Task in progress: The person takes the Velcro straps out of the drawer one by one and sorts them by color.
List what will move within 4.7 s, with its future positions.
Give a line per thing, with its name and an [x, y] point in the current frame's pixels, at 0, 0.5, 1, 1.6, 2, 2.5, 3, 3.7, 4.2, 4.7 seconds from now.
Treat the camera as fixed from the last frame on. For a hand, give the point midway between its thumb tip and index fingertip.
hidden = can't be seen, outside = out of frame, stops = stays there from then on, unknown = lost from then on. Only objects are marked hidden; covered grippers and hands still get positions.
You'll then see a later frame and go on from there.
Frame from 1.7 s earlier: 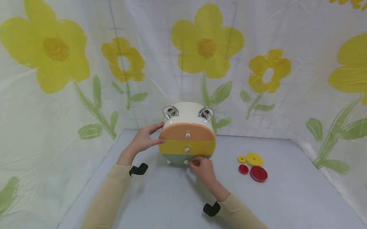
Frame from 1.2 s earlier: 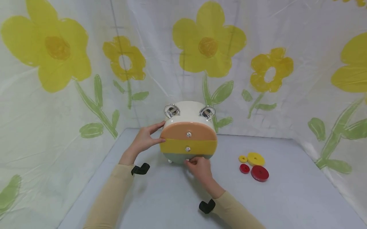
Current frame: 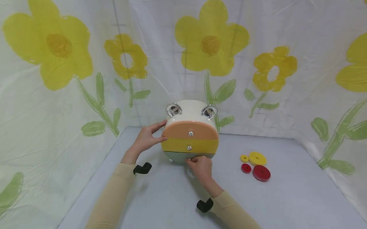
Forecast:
green drawer: [188, 158] [189, 161] [189, 165] [189, 166] stops
right hand: [186, 164] [185, 169] [185, 176] [185, 180] [185, 183] [185, 184] [185, 184] [194, 165] [192, 167] [191, 170]

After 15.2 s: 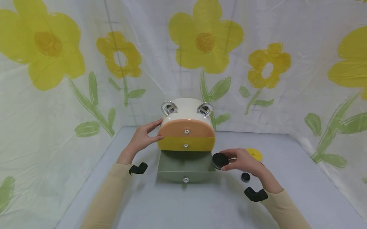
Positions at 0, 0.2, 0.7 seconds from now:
large black Velcro roll: [220, 161] [227, 163] [242, 169]
right hand: [218, 162] [225, 164] [241, 169]

